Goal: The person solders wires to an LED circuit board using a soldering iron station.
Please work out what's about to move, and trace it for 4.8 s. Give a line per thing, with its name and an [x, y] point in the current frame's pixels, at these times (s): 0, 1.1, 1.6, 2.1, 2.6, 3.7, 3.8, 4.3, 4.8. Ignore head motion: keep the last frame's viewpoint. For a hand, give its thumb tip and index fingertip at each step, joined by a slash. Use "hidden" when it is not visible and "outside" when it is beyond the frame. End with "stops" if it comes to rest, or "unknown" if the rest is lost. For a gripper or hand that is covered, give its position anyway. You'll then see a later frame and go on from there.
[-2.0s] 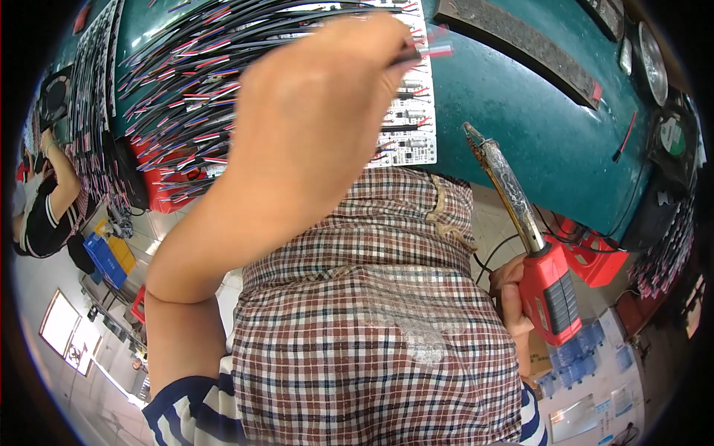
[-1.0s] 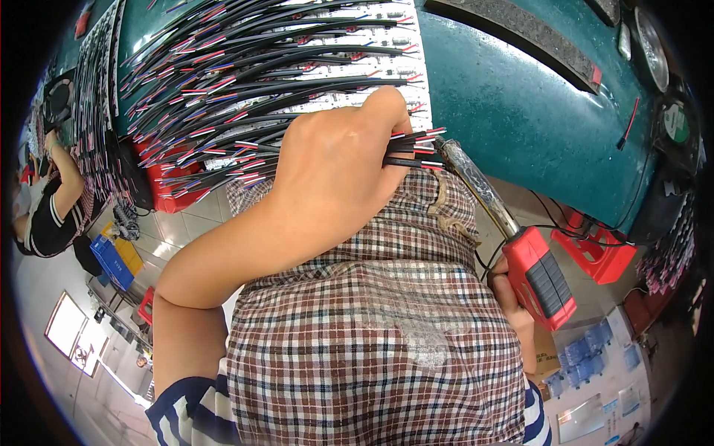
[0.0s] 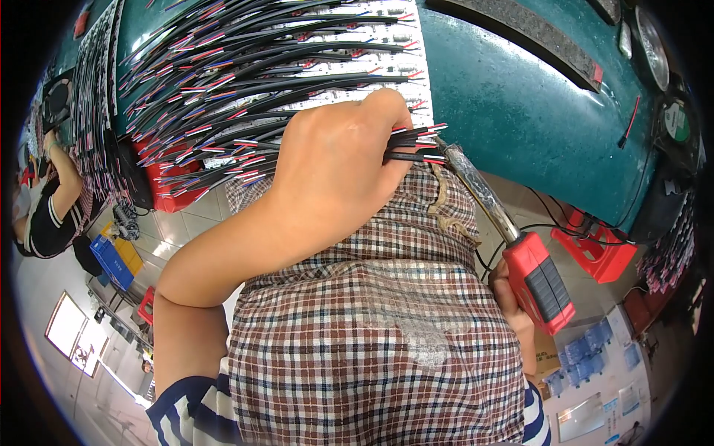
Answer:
red soldering gun: [522, 249] [525, 256] [521, 248] [524, 252] [535, 256] [616, 110] [597, 76] [591, 78] [589, 82]
LED circuit panel covered in wires: [307, 69] [307, 69] [307, 69] [307, 69] [307, 69] [301, 77] [297, 83] [193, 45] [125, 90]
bunch of black cables with red and white tips: [399, 145] [397, 135] [402, 140] [403, 136] [402, 134] outside outside [91, 101] [126, 18]
left hand: [409, 141]/[392, 129] [398, 143]/[397, 120] [405, 143]/[391, 131] [405, 140]/[389, 126] [407, 139]/[390, 125] [291, 18]/outside [289, 28]/outside [114, 119]/[92, 83] [89, 98]/[79, 111]
right hand: [481, 287]/[493, 266] [485, 287]/[497, 266] [482, 282]/[495, 256] [484, 283]/[501, 261] [490, 284]/[499, 270] [564, 119]/[613, 113] [552, 98]/[607, 85] [556, 92]/[602, 89] [560, 97]/[603, 92]

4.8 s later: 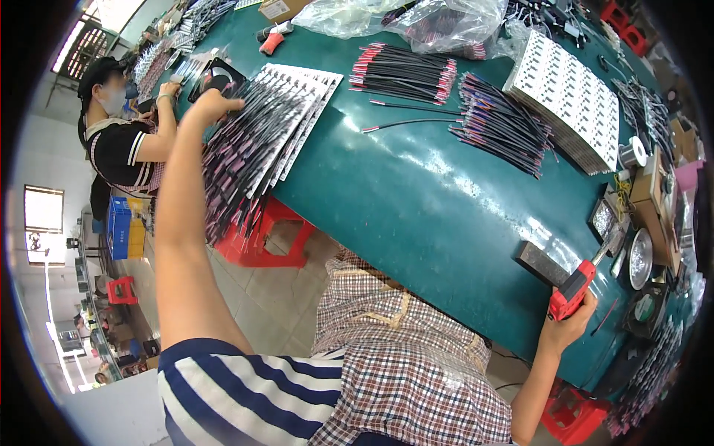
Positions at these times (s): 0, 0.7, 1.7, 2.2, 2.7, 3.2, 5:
red soldering gun: [578, 281] [573, 294] [567, 289] [563, 278] [583, 265] [613, 286] [582, 337]
bunch of black cables with red and white tips: [371, 132] [402, 95] stops
white LED circuit panel: [569, 95] [569, 95] [573, 96] [565, 111] [458, 246] [505, 253] [510, 272]
dark metal bar: [547, 265] [547, 265] [547, 265] [547, 265] [553, 261] [569, 274] [568, 289]
left hand: [240, 108]/[221, 106] [397, 116]/[407, 63] [549, 122]/[568, 102] [529, 93]/[539, 93] [387, 286]/[414, 277] [475, 338]/[495, 315] [489, 116]/[491, 123]
right hand: [557, 290]/[584, 287] [555, 301]/[581, 296] [546, 292]/[575, 294] [543, 287]/[571, 287] [551, 278]/[583, 270] [572, 292]/[596, 283] [504, 365]/[548, 332]

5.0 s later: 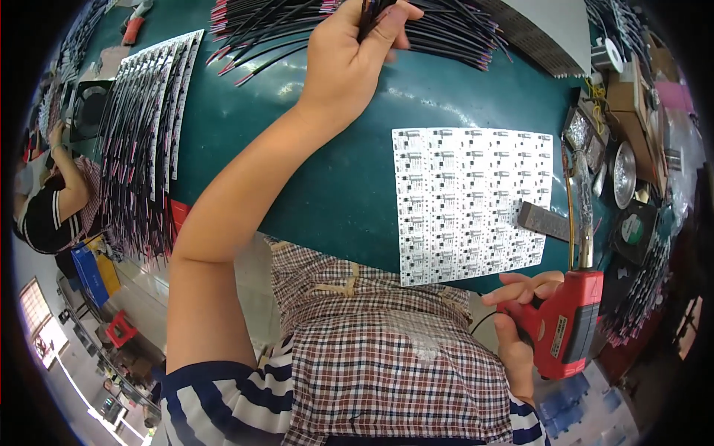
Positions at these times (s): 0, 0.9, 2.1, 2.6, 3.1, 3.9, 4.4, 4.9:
red soldering gun: [576, 292] [509, 234] [520, 239] [538, 249] [537, 243] [512, 250] [519, 257] [511, 259]
bunch of black cables with blue and brown tips: [374, 16] [377, 134] [383, 120] [401, 125] [347, 104] [378, 155] stops
left hand: [398, 9]/[405, 19] [386, 139]/[373, 128] [386, 131]/[375, 122] [386, 136]/[378, 121] [382, 117]/[368, 95] [385, 156]/[369, 150] stops
right hand: [484, 331]/[533, 283] [464, 273]/[478, 261] [473, 281]/[487, 265] [476, 286]/[492, 280] [487, 278]/[501, 268] [467, 289]/[481, 273] [478, 289]/[490, 285] [473, 289]/[482, 285]

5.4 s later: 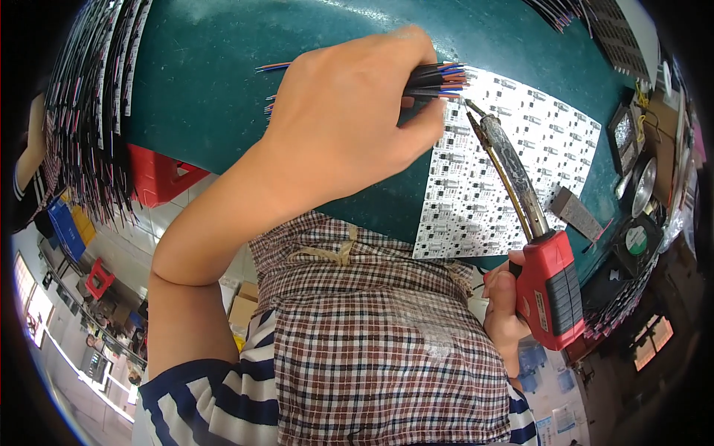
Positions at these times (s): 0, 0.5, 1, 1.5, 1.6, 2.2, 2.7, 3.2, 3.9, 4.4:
red soldering gun: [542, 251] [539, 256] [524, 249] [530, 256] [527, 257] [527, 259] [537, 263] [528, 251] [521, 257] [519, 255]
bunch of black cables with blue and brown tips: [421, 80] [408, 108] [414, 116] [420, 120] [419, 119] [421, 107] [415, 88] [414, 112] [420, 132] [423, 135]
left hand: [430, 96]/[418, 77] [420, 98]/[427, 76] [425, 121]/[407, 110] [422, 124]/[409, 112] [421, 122]/[410, 108] [416, 117]/[410, 102] [415, 99]/[413, 84] [417, 110]/[419, 90] [427, 143]/[410, 135] [429, 145]/[412, 137]
right hand: [489, 274]/[507, 254] [490, 279]/[508, 260] [477, 273]/[490, 261] [483, 277]/[496, 267] [482, 277]/[494, 270] [475, 279]/[487, 264] [489, 282]/[496, 278] [479, 277]/[495, 262] [481, 280]/[496, 259] [481, 276]/[492, 268]

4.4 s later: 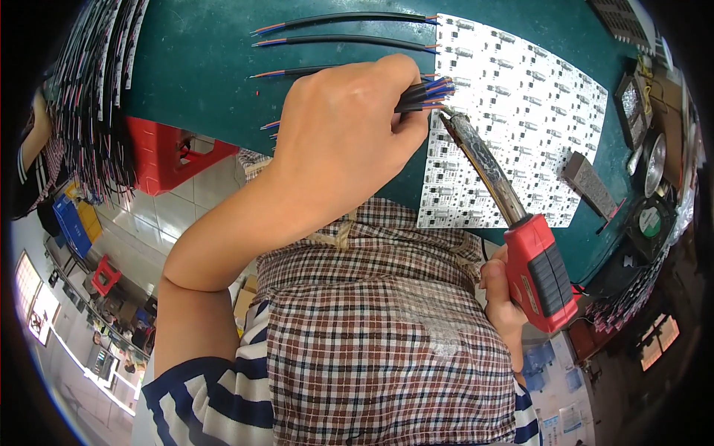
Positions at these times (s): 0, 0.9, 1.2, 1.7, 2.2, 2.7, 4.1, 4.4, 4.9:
red soldering gun: [527, 236] [525, 240] [539, 245] [544, 253] [527, 246] [519, 243] [530, 256] [532, 257] [523, 256]
bunch of black cables with blue and brown tips: [412, 97] [413, 88] [416, 88] [414, 57] [401, 123] [408, 124] [411, 112] [410, 78] [402, 153]
left hand: [419, 108]/[400, 100] [416, 104]/[403, 92] [411, 101]/[399, 87] [405, 59]/[402, 42] [417, 128]/[390, 123] [418, 128]/[397, 122] [413, 122]/[404, 109] [409, 85]/[400, 71] [408, 151]/[399, 139]
right hand: [486, 260]/[498, 250] [487, 267]/[500, 248] [487, 269]/[500, 251] [493, 274]/[507, 255] [485, 272]/[497, 257] [486, 265]/[494, 255] [490, 274]/[503, 257] stops

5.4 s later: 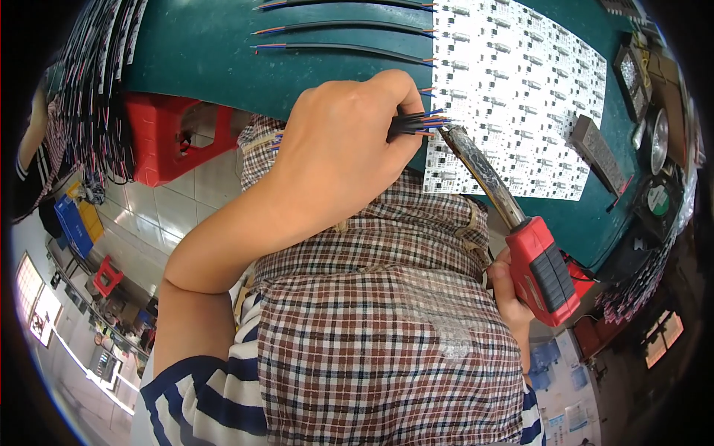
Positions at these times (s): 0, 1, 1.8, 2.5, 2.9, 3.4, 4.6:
red soldering gun: [527, 237] [524, 242] [538, 252] [517, 243] [524, 250] [517, 248] [532, 256]
bunch of black cables with blue and brown tips: [405, 125] [410, 106] [413, 77] [403, 134] [404, 135] [408, 121] [405, 99]
left hand: [408, 124]/[399, 111] [419, 118]/[403, 105] [403, 76]/[407, 61] [416, 137]/[397, 133] [414, 137]/[396, 133] [407, 134]/[400, 126] [403, 106]/[399, 93]
right hand: [483, 267]/[496, 247] [482, 268]/[496, 251] [487, 275]/[495, 264] [476, 272]/[492, 253] [478, 276]/[493, 259] stops

